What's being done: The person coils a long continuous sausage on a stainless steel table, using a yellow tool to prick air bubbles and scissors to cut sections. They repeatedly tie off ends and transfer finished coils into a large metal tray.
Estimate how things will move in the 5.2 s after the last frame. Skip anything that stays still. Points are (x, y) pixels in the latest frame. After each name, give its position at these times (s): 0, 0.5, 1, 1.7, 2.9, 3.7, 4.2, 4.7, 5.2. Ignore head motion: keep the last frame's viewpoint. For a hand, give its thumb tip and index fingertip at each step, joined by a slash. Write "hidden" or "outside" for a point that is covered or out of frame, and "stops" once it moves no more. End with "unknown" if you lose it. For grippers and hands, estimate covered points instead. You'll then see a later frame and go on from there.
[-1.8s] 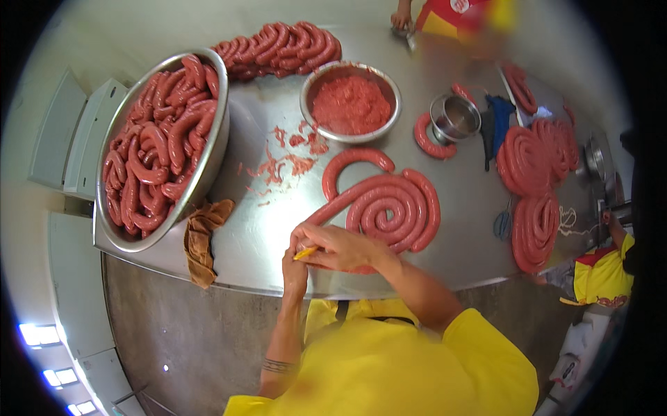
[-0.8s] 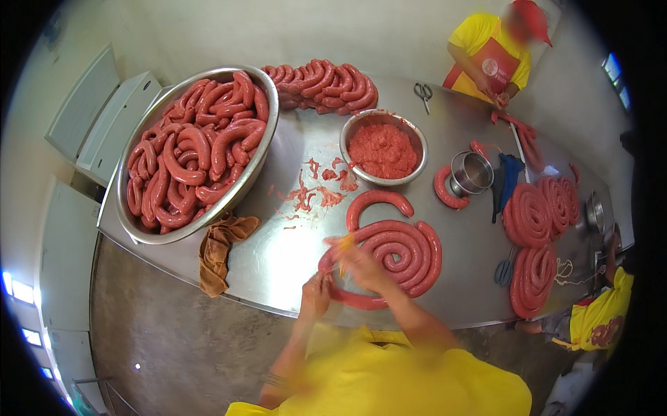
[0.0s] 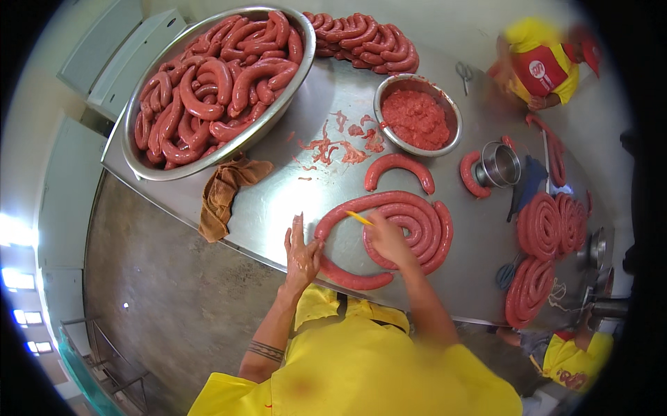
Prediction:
yellow twine needle tool: (363, 219) (528, 208) (298, 241) (496, 252) (547, 301) (477, 280) (554, 334) (478, 292) (510, 302)
long coiled sausage with tied links: (398, 226) (396, 227) (397, 227) (395, 228) (403, 233) (454, 259) (435, 254) (438, 254) (428, 253)
left hand: (317, 244)/(318, 244) (317, 243)/(319, 248) (295, 249)/(295, 247) (331, 253)/(338, 260) (421, 307)/(417, 305) (474, 278)/(473, 273) (465, 287)/(461, 289) (463, 281)/(461, 281) (462, 298)/(459, 299)
right hand: (368, 227)/(369, 218) (518, 193)/(515, 199) (314, 241)/(307, 237) (501, 239)/(496, 239) (553, 297)/(549, 292) (474, 286)/(476, 277) (566, 333)/(562, 332) (475, 299)/(479, 294) (507, 305)/(507, 300)

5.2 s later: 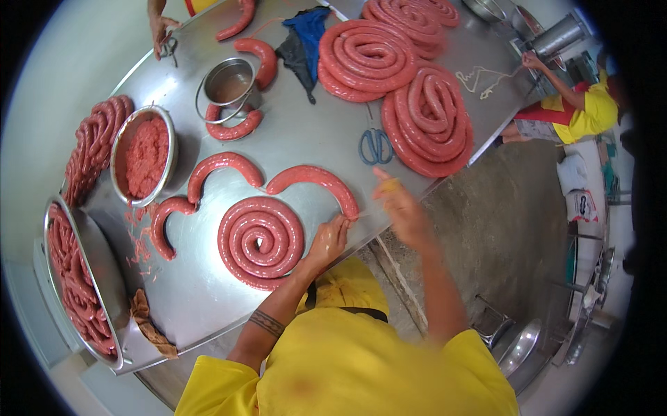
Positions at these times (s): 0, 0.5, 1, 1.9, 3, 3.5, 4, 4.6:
yellow twine needle tool: (389, 188) (371, 201) (494, 155) (329, 212) (325, 284) (196, 293) (235, 163) (172, 299)
long coiled sausage with tied links: (261, 233) (260, 232) (260, 233) (265, 232) (265, 216) (252, 236) (242, 248) (243, 240)
left hand: (346, 223)/(345, 225) (315, 215)/(317, 218) (339, 249)/(337, 249) (242, 247)/(246, 255) (219, 262)/(239, 262) (197, 284)/(210, 279) (207, 281)/(215, 282) (197, 291)/(199, 284)
right hand: (387, 196)/(383, 188) (377, 211)/(374, 194) (465, 137)/(462, 146) (317, 220)/(331, 205) (330, 295)/(335, 294) (188, 286)/(190, 291) (229, 168)/(226, 171) (177, 304)/(172, 296)

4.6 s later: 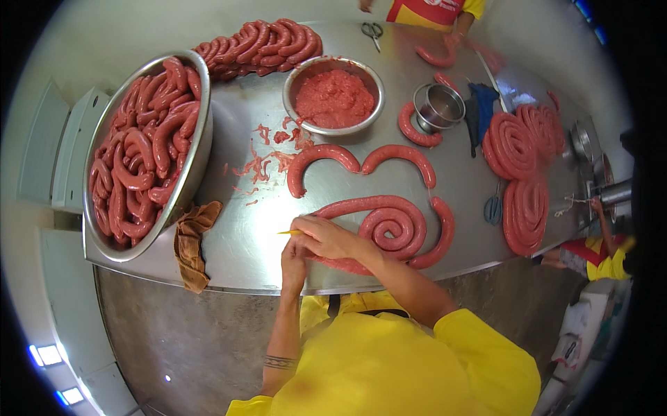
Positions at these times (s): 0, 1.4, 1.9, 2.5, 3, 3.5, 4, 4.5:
yellow twine needle tool: (294, 232) (400, 250) (282, 233) (362, 235) (319, 191) (399, 266) (272, 252) (389, 226)
long coiled sausage with tied links: (387, 222) (377, 229) (376, 225) (372, 226) (357, 236) (375, 230) (369, 228) (365, 234)
left hand: (302, 241)/(306, 236) (283, 247)/(290, 247) (281, 260)/(283, 259) (279, 260)/(284, 261) (295, 261)/(298, 260) (284, 257)/(290, 257) (284, 265)/(287, 266) (274, 257)/(276, 258)
right hand: (297, 241)/(295, 230) (399, 238)/(396, 238) (285, 240)/(286, 232) (363, 239)/(363, 235) (308, 189)/(306, 190) (402, 257)/(393, 253) (280, 254)/(273, 246) (384, 231)/(381, 218)

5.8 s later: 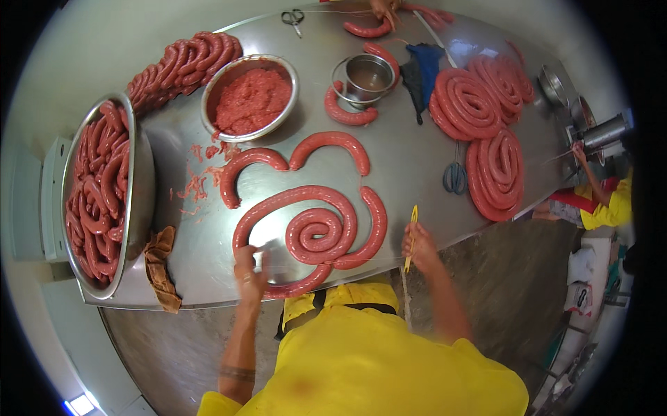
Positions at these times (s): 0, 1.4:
yellow twine needle tool: (412, 238) (469, 163)
left hand: (270, 256)/(264, 251) (360, 270)/(354, 268)
right hand: (413, 220)/(408, 229) (470, 147)/(465, 154)

